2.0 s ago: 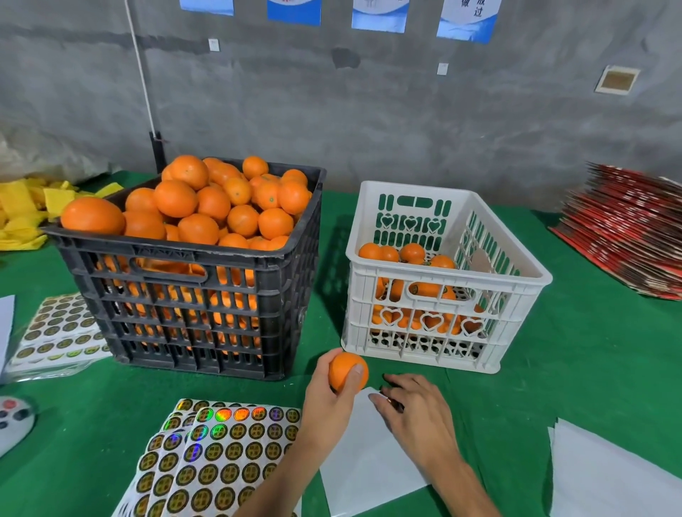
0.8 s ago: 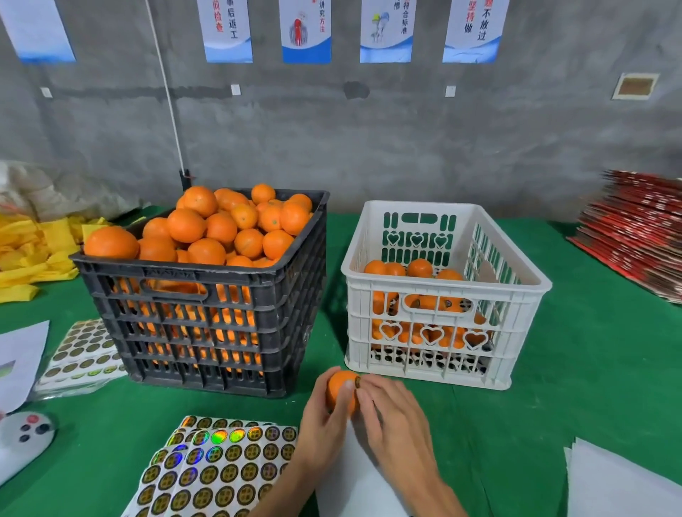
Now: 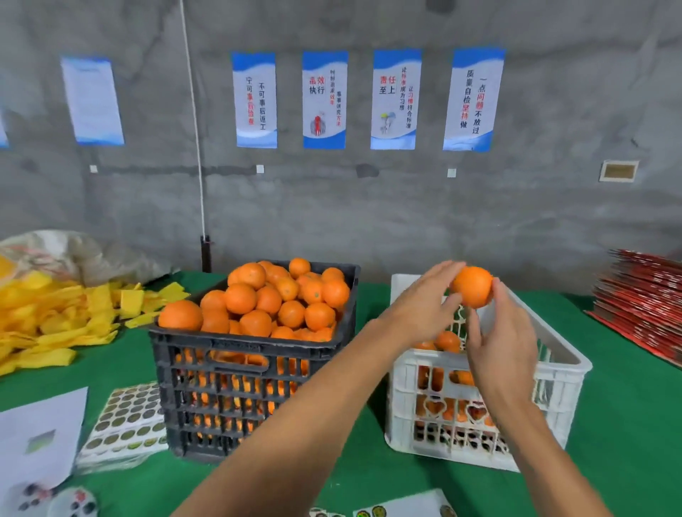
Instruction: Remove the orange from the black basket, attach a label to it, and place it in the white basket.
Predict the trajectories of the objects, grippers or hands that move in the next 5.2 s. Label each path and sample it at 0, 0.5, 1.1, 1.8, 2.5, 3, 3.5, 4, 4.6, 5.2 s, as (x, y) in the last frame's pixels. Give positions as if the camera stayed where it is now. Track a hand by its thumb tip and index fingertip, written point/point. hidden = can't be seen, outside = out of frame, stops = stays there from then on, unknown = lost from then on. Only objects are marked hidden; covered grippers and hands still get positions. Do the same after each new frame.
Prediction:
orange: (180, 317) (262, 351) (400, 409) (393, 478) stops
left hand: (457, 296)/(459, 264) (197, 320)/(181, 308) (424, 428)/(406, 376) (408, 479)/(395, 453) stops
right hand: (471, 312)/(492, 288) (408, 349)/(416, 323) (392, 440)/(404, 384) outside/(434, 490) outside (436, 510)/(435, 505) (440, 511)/outside outside/(431, 516) outside/(433, 506) (439, 504)/(439, 516)

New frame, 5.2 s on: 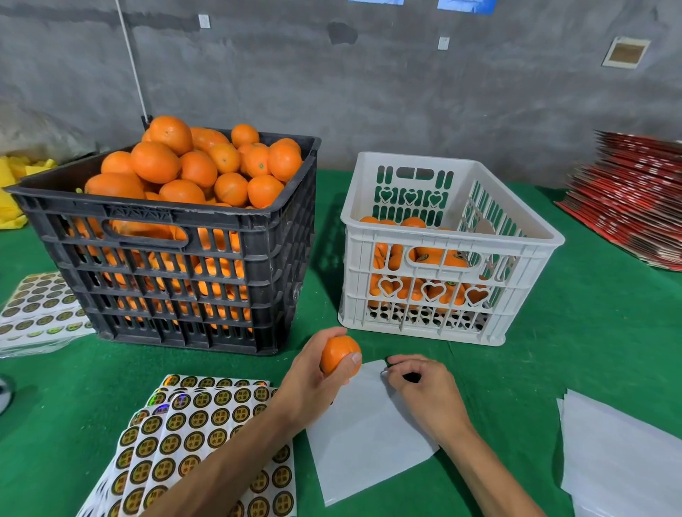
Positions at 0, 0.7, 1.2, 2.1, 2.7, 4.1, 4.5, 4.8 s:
orange: (340, 355) (343, 312) hidden hidden hidden hidden hidden hidden
orange: (114, 187) (114, 187) (114, 187) (128, 134) (325, 312) (323, 344) (328, 349) (331, 351)
round gold label: hidden hidden hidden hidden (325, 397) hidden (363, 337) hidden
left hand: (356, 352)/(345, 328) (358, 307)/(351, 284) (379, 149)/(381, 132) (163, 161)/(128, 114) (339, 336)/(328, 286) (331, 348)/(321, 321) (336, 355)/(327, 325) (341, 360)/(332, 327)
right hand: (386, 371)/(384, 381) (345, 352)/(365, 302) (400, 199)/(416, 162) (298, 224)/(301, 186) (347, 331)/(345, 300) (344, 377)/(341, 373) (374, 340)/(368, 345) (360, 349)/(352, 346)

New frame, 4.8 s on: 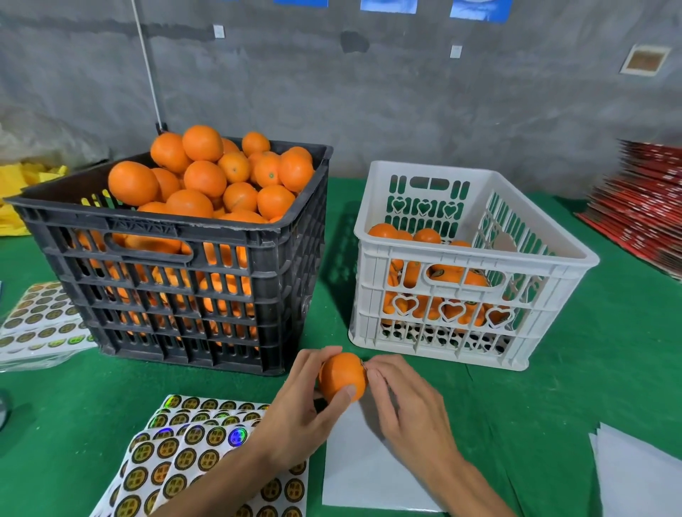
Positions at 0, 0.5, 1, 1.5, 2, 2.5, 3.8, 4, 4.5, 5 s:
orange: (342, 376) (380, 267) hidden hidden hidden hidden hidden hidden hidden hidden
orange: (189, 206) (189, 206) (189, 206) (196, 209) (305, 204) (340, 352) (336, 353) (334, 352) (336, 355) (344, 365)
white label backing sheet: (371, 458) (371, 458) (371, 458) (371, 458) (371, 458) (371, 458) (382, 465) (381, 466) (381, 469) (403, 455)
left hand: (353, 387)/(343, 349) (394, 291)/(375, 233) (350, 181)/(356, 165) (200, 217)/(200, 188) (324, 235)/(314, 163) (350, 356)/(343, 338) (335, 350)/(329, 339) (333, 349)/(329, 340) (336, 350)/(330, 339) (348, 356)/(341, 348)
right hand: (373, 374)/(364, 370) (387, 304)/(419, 261) (401, 243)/(418, 191) (338, 294)/(343, 248) (345, 270)/(355, 228) (370, 378)/(360, 357) (337, 415)/(354, 400) (336, 417)/(357, 408) (349, 396)/(354, 407) (368, 364)/(363, 363)

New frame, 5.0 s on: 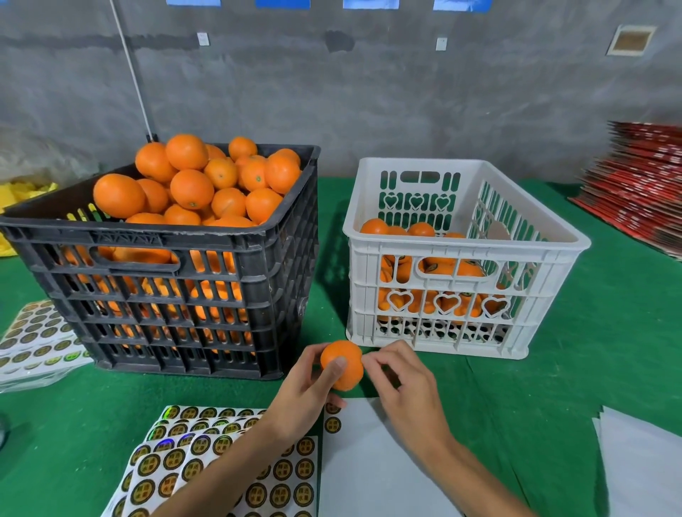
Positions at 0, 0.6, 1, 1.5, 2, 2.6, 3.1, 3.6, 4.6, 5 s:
orange: (342, 365) (362, 279) (390, 221) hidden hidden hidden hidden hidden hidden hidden
orange: (232, 223) (232, 223) (232, 223) (232, 223) (232, 222) (216, 141) (331, 372) (320, 369) (312, 391) (314, 398)
left hand: (344, 356)/(338, 348) (364, 276)/(374, 263) (388, 191)/(391, 164) (219, 216)/(210, 212) (241, 233)/(236, 210) (253, 172)/(227, 116) (350, 387)/(340, 343) (332, 374)/(318, 342) (318, 379)/(326, 367) (346, 395)/(345, 390)
right hand: (365, 362)/(361, 361) (357, 301)/(369, 257) (401, 214)/(399, 177) (212, 244)/(231, 208) (226, 234)/(243, 241) (242, 250)/(255, 197) (340, 396)/(345, 357) (334, 428)/(334, 394) (368, 382)/(367, 388) (358, 383)/(354, 372)

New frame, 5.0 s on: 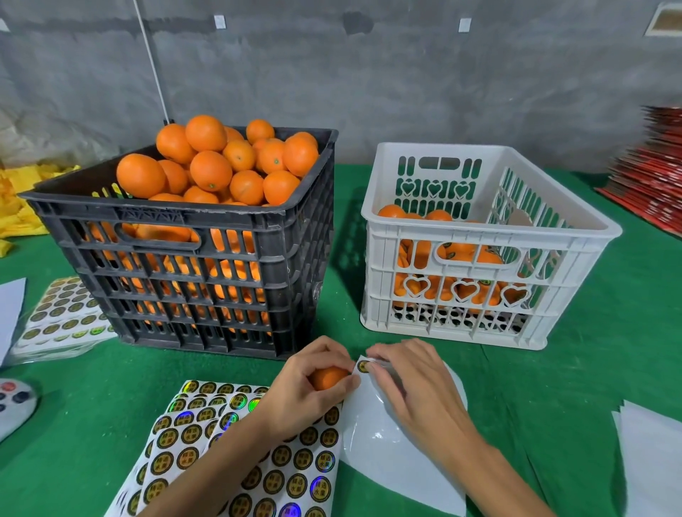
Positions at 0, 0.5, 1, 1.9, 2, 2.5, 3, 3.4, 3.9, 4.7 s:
orange: (329, 377) (330, 383) (333, 385) (329, 385) (329, 381) (312, 374) (302, 322) (306, 279) (349, 226) hidden
white label backing sheet: (400, 439) (399, 438) (400, 445) (397, 446) (399, 443) (399, 413) stops
round gold label: (348, 388) (348, 388) (371, 360) (386, 343) (396, 338) (456, 176) (397, 205) (344, 265) hidden hidden
left hand: (361, 377)/(360, 372) (360, 380)/(360, 380) (366, 380)/(367, 379) (362, 378)/(365, 382) (361, 376)/(361, 374) (349, 355)/(343, 347) (327, 290)/(336, 287) (317, 227)/(338, 243) (334, 186)/(363, 200) (270, 188)/(270, 150)
right hand: (373, 365)/(369, 355) (371, 365)/(367, 328) (381, 361)/(366, 350) (382, 350)/(378, 346) (395, 344)/(394, 343) (456, 174)/(457, 158) (401, 202)/(401, 187) (338, 263)/(342, 244) (364, 255)/(380, 210) (233, 210)/(236, 199)

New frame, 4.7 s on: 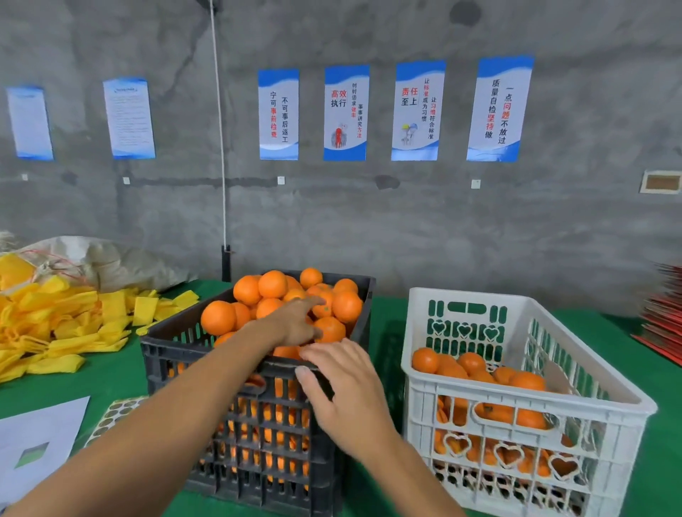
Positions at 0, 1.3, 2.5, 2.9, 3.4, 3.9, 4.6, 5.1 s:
orange: (346, 306) (373, 509) outside outside outside outside outside (427, 339)
left hand: (321, 334)/(323, 301) outside/(381, 476) outside/(391, 508) outside/(389, 515) outside outside (387, 511)/(395, 514) (434, 344)/(416, 313)
right hand: (300, 367)/(301, 353) outside outside outside outside outside outside/(401, 507) (431, 368)/(443, 321)

